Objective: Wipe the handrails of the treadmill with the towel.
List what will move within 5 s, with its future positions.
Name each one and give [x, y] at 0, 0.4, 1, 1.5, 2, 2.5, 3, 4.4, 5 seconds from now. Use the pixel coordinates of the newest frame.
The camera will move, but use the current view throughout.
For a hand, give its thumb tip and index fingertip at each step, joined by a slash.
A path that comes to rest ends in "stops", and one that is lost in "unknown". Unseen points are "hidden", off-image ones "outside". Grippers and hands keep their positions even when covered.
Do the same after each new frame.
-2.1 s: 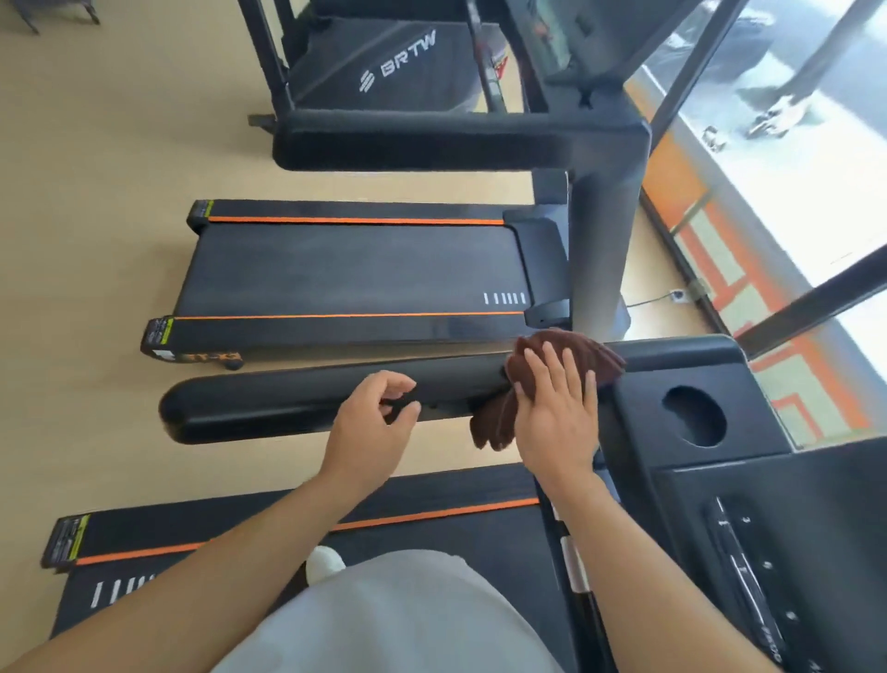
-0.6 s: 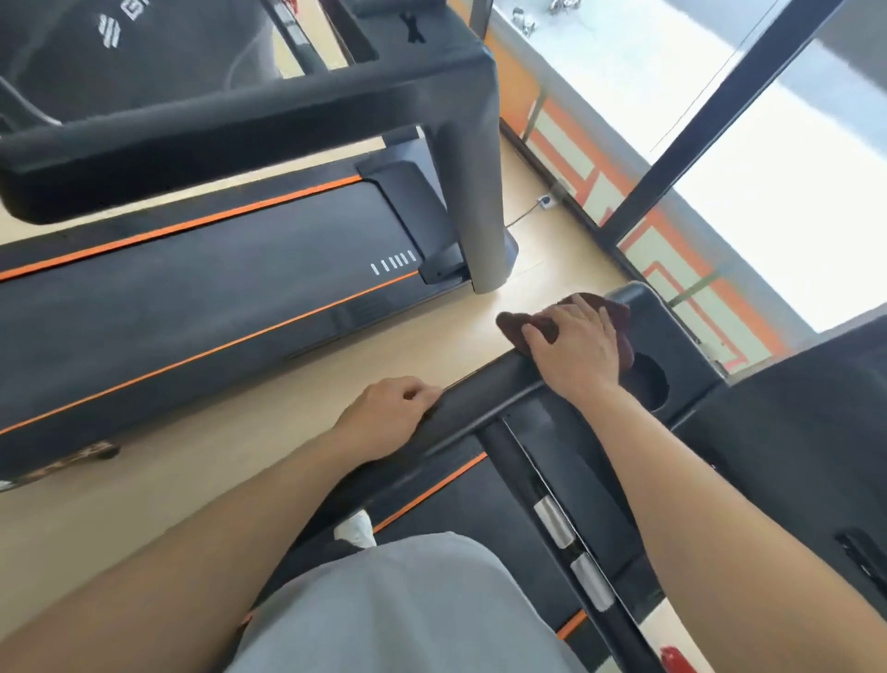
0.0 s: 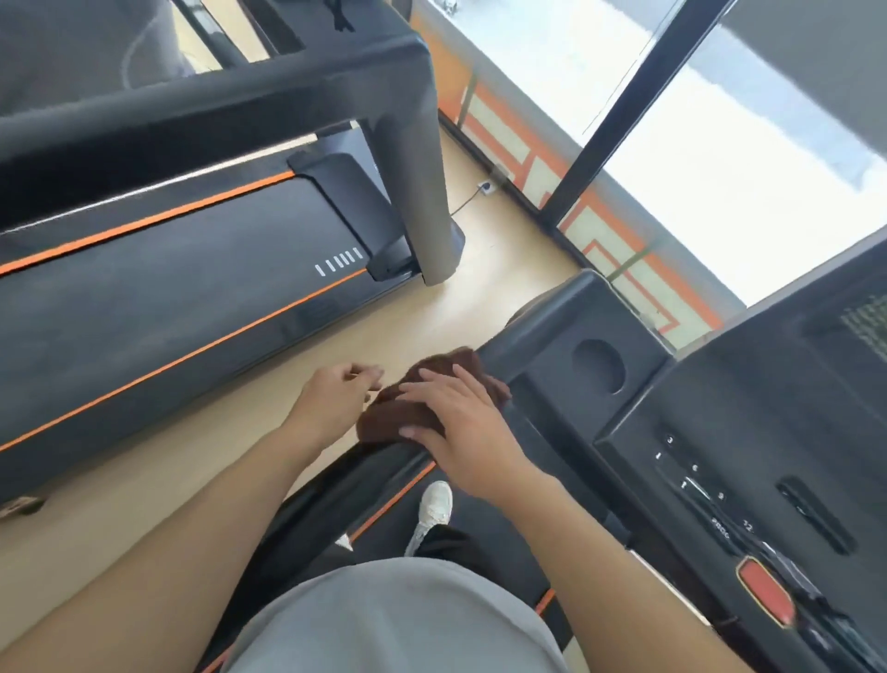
brown towel: [427, 395] [679, 318] [566, 357] [523, 350] [599, 354] [581, 319] [528, 328] [624, 317] [588, 336]
left hand: [379, 366]/[382, 382] [497, 382]/[485, 356] [470, 336]/[483, 347] [479, 333]/[482, 350] [485, 347]/[480, 351] [486, 344]/[482, 352] [531, 342]/[495, 314] [502, 352]/[492, 330] [508, 368]/[500, 341]
right hand: [403, 427]/[399, 400] [728, 280]/[716, 272] [594, 308]/[606, 281] [518, 394]/[514, 336] [607, 349]/[616, 324] [594, 304]/[579, 303] [557, 318]/[521, 320] [596, 340]/[569, 361] [597, 291]/[618, 267]

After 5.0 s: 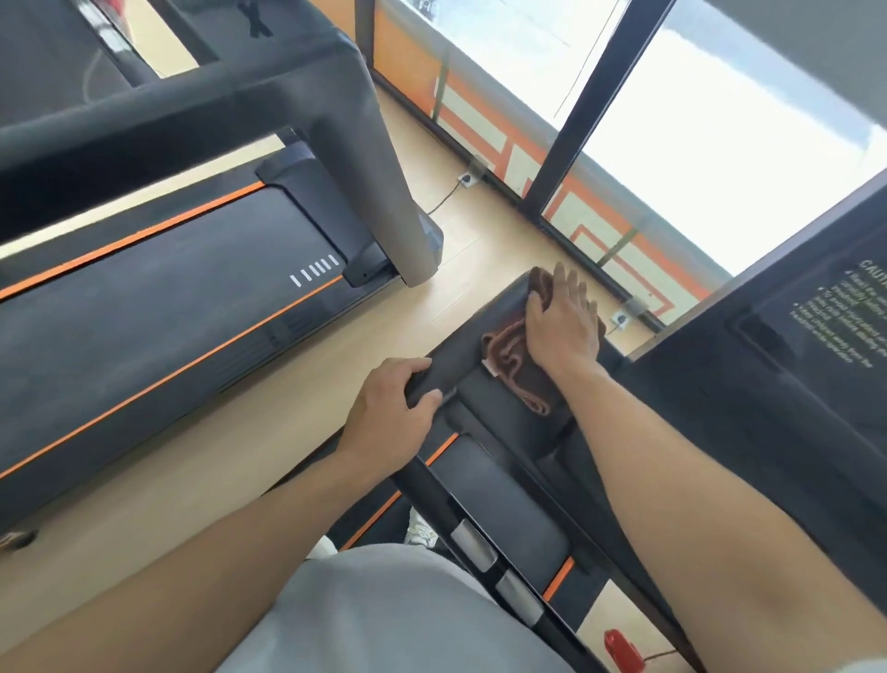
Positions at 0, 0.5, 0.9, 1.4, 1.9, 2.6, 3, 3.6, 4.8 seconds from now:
brown towel: [534, 344] [534, 373] [537, 381] [534, 377] [542, 378] [517, 368] [510, 386] [573, 641] outside
left hand: [435, 390]/[429, 360] [450, 376]/[432, 347] [449, 379]/[432, 348] [446, 379]/[428, 349] [445, 380]/[430, 352] [371, 397]/[363, 358] [383, 523]/[374, 482] outside outside
right hand: [536, 296]/[561, 268] [526, 414]/[516, 375] [533, 417]/[521, 410] [539, 408]/[512, 398] [533, 415]/[523, 387] [472, 444]/[480, 353] [484, 444]/[467, 383] [584, 616]/[543, 611] outside

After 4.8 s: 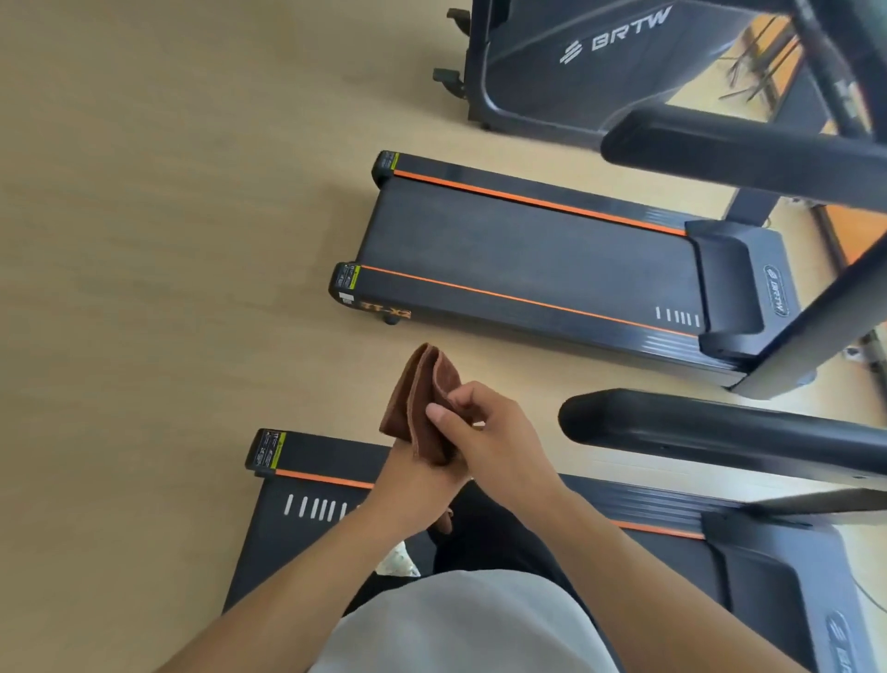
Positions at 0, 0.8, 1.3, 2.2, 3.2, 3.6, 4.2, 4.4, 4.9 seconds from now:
brown towel: [423, 402] [469, 211] [418, 155] [547, 16] [690, 14] [669, 106] [762, 131] [822, 140] [850, 160]
left hand: [476, 449]/[470, 434] [489, 271]/[455, 183] [401, 201]/[399, 198] [518, 42]/[507, 39] [672, 19]/[681, 3] [651, 89]/[655, 101] [757, 115]/[734, 148] [803, 121]/[792, 149] [798, 103]/[791, 130]
right hand: [431, 404]/[436, 416] [476, 229]/[475, 204] [472, 102]/[466, 82] [574, 2]/outside [695, 47]/outside [679, 126]/[686, 135] [757, 127]/[812, 136] [833, 137]/[883, 143] outside

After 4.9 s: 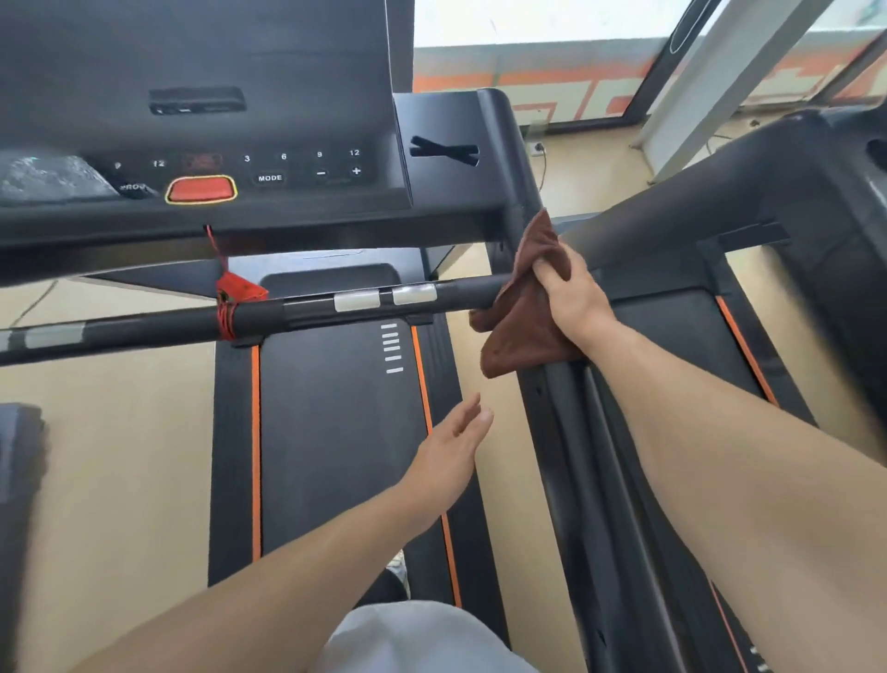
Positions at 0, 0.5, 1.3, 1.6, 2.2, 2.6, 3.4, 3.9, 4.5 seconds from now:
brown towel: [531, 308] [611, 569] [607, 604] [562, 470] [550, 340] [621, 567] [623, 631] [555, 457] [489, 296]
left hand: [487, 404]/[477, 385] [582, 610]/[555, 551] outside/[589, 658] [539, 558]/[529, 521] [464, 467]/[472, 438] [580, 587]/[556, 529] [574, 626]/[559, 592] [539, 411]/[555, 435] [420, 338]/[421, 333]
right hand: [533, 254]/[542, 250] [621, 535]/[595, 537] [572, 625]/[564, 553] [529, 458]/[511, 403] [566, 296]/[554, 313] [648, 527]/[612, 543] outside/[623, 606] [560, 427]/[544, 397] [469, 277]/[454, 267]

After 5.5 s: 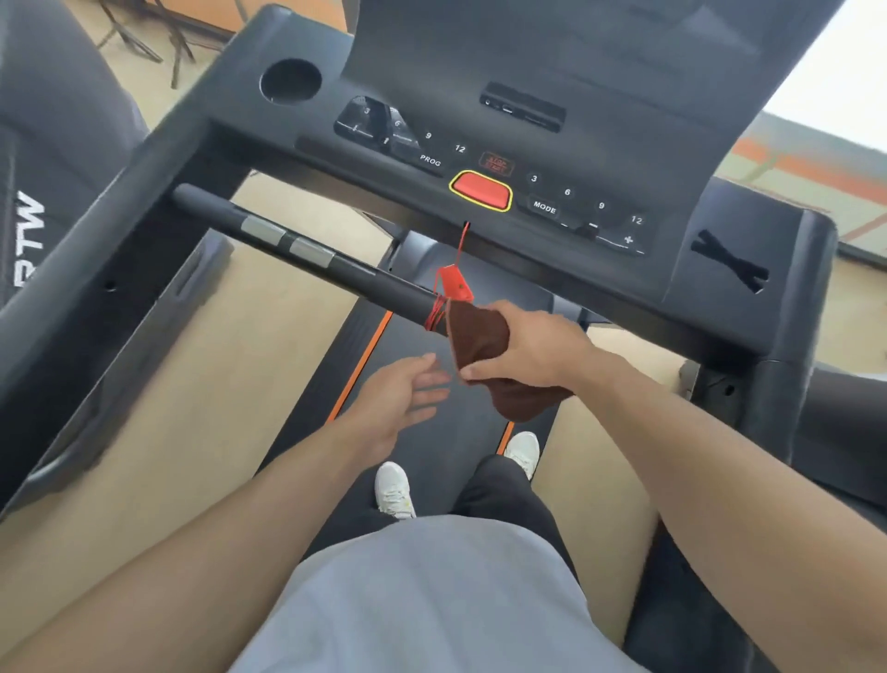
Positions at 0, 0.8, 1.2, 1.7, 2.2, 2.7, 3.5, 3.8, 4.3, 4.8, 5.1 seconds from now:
brown towel: [502, 358] [842, 452] [735, 344] [731, 308] [740, 244] [742, 289] [733, 336] [755, 396] [789, 265] [743, 204] [733, 215]
left hand: [432, 356]/[443, 363] [595, 369]/[601, 370] [619, 339]/[621, 346] [628, 345]/[613, 347] [625, 351]/[606, 357] [622, 352]/[604, 355] [709, 337]/[707, 346] [689, 347]/[700, 350] [687, 285]/[704, 325] [640, 305]/[650, 320] [656, 323]/[669, 336]
right hand: [460, 371]/[482, 314] outside [704, 329]/[741, 307] [741, 267]/[758, 240] [692, 249]/[705, 218] [716, 266]/[731, 243] [807, 301]/[763, 292] [844, 370]/[842, 398] outside [726, 191]/[750, 170] [706, 237]/[732, 208]

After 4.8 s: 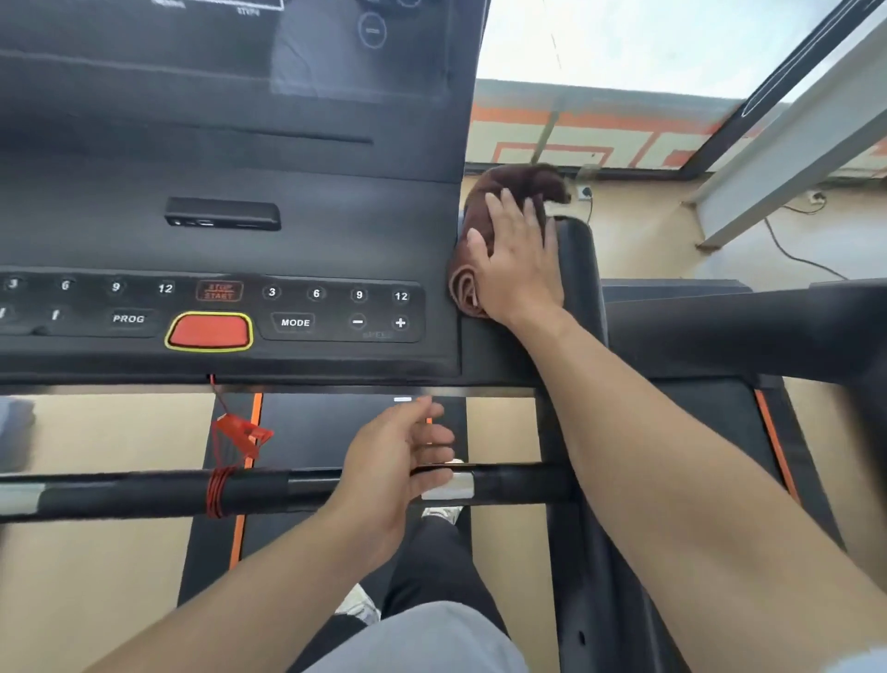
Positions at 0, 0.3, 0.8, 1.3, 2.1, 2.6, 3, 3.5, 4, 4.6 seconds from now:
brown towel: [499, 236] [491, 256] [508, 338] [514, 292] [597, 518] [602, 599] outside outside outside hidden
left hand: [429, 402]/[447, 412] [451, 416]/[469, 424] [471, 453]/[484, 457] [471, 453]/[491, 460] [450, 614]/[459, 618] outside outside outside outside unknown
right hand: [477, 233]/[494, 198] [475, 288]/[489, 245] [513, 433]/[514, 357] [508, 274]/[516, 242] [618, 469]/[631, 469] [626, 560]/[647, 552] outside outside outside unknown

